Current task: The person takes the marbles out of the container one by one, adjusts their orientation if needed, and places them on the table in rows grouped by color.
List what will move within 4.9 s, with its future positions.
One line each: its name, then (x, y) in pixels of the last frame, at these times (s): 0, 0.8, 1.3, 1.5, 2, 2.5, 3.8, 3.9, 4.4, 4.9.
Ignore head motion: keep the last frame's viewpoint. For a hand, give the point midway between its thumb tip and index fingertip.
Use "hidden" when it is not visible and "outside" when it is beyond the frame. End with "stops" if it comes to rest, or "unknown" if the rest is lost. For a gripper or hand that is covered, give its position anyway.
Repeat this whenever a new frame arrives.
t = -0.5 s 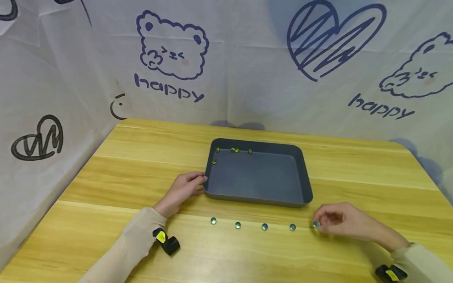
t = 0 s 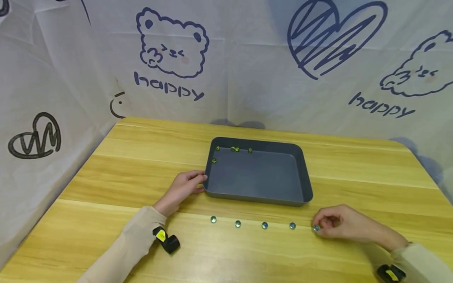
right hand: (310, 225) (309, 228) (309, 229) (309, 229) (311, 223) (322, 205) (265, 147) (259, 148) (230, 146) (218, 153)

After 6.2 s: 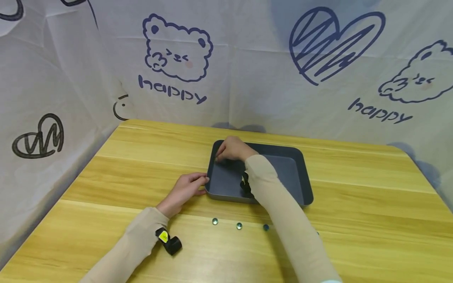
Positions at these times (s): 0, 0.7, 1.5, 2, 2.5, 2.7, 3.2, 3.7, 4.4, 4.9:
yellow glass marble: (216, 161) (221, 139) (224, 162) (227, 196) (214, 233) (213, 237) (212, 246) (211, 248) stops
right hand: (215, 158) (220, 140) (223, 162) (226, 194) (214, 226) (212, 231) (210, 240) (208, 245) (210, 246) (210, 247)

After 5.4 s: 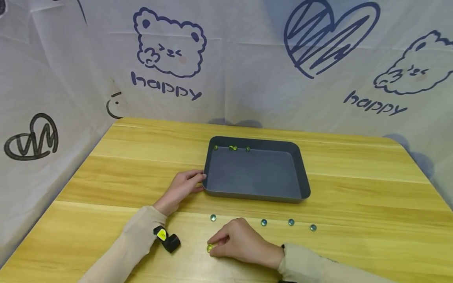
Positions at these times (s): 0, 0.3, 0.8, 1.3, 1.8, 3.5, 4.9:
yellow glass marble: (210, 248) (210, 248) (212, 247) (213, 246) (211, 247) (219, 233) (212, 246)
right hand: (208, 244) (209, 245) (209, 244) (209, 244) (207, 244) (222, 226) (207, 247)

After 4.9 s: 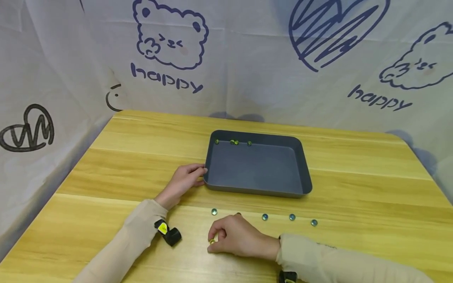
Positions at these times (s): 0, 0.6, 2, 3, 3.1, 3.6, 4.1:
yellow glass marble: (250, 143) (250, 143) (249, 143) (247, 132) (248, 131) (243, 149) (242, 180)
right hand: (208, 242) (212, 242) (248, 143) (245, 133) (246, 132) (241, 149) (240, 179)

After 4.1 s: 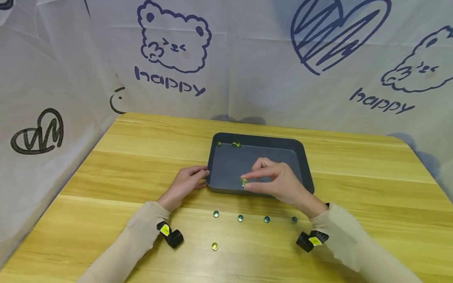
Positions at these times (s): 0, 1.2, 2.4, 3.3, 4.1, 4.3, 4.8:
yellow glass marble: (244, 182) (244, 248) (242, 251) stops
right hand: (242, 181) (241, 242) (239, 246) stops

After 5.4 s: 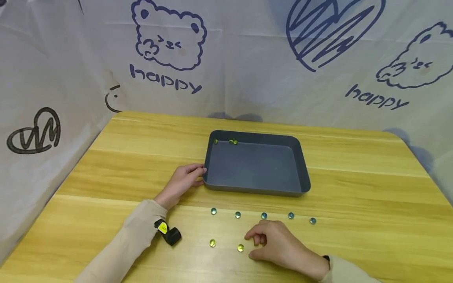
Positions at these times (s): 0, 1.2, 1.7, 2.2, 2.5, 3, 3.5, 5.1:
yellow glass marble: (235, 142) (235, 142) (235, 142) (235, 143) (235, 142) (234, 144) (235, 135) (268, 228)
right hand: (244, 243) (246, 137) (236, 142) (235, 143) (236, 142) (236, 142) (233, 136) (265, 223)

